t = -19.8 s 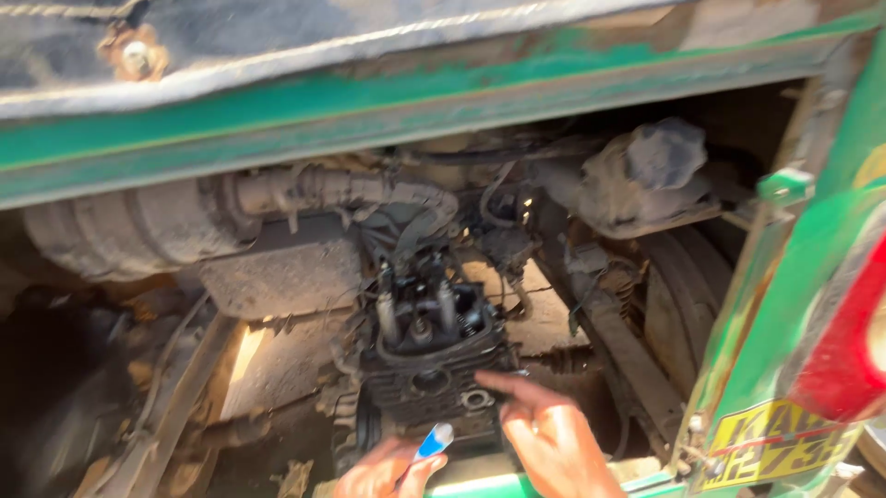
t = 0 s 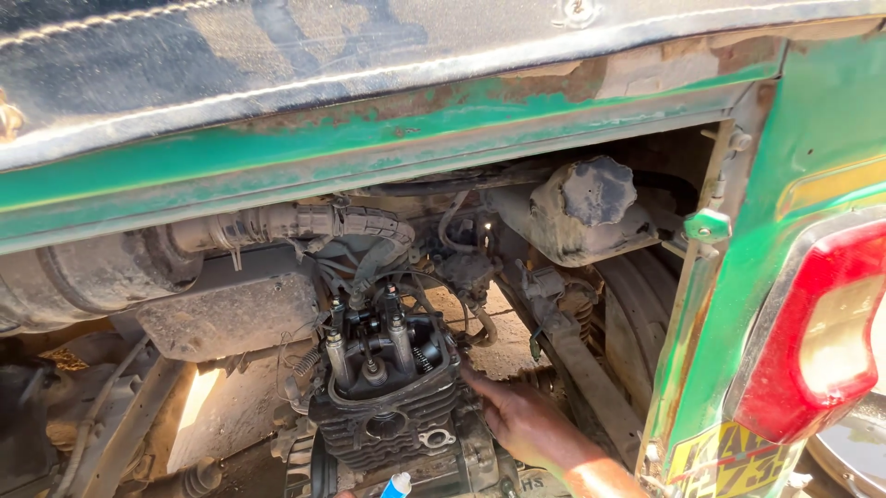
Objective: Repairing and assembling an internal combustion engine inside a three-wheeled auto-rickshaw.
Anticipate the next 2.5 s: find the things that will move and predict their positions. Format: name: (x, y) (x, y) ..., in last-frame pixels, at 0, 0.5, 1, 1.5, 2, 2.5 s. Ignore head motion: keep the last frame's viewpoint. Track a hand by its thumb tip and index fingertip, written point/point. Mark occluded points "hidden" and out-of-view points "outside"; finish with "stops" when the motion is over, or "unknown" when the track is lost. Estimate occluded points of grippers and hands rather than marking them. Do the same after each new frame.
small blue sealant tube: hidden hidden (387, 473) outside outside outside
right hand: (487, 413)/(466, 361) (474, 428)/(467, 365) (503, 425)/(488, 377) outside outside outside

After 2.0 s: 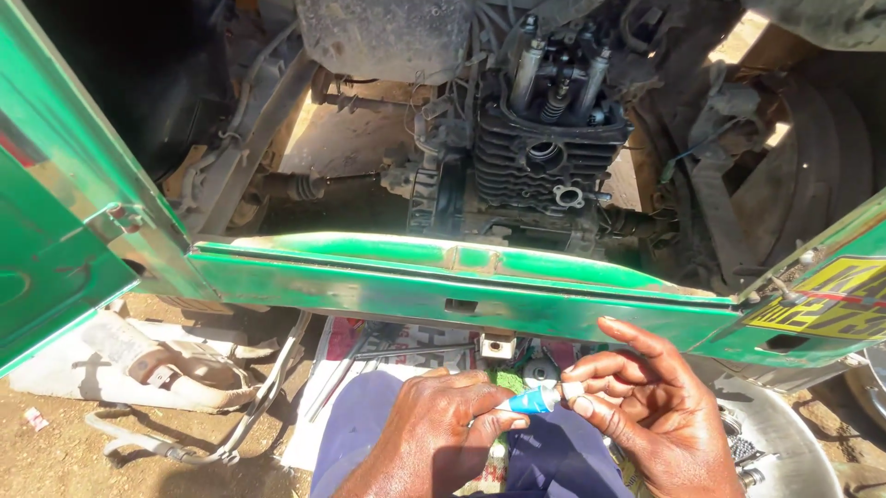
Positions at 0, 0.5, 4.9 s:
small blue sealant tube: (529, 401) (522, 437) hidden
left hand: (517, 423)/(507, 405) (493, 456)/(494, 456) unknown
right hand: (583, 405)/(599, 326) (541, 416)/(543, 361) (728, 421)/(736, 426)

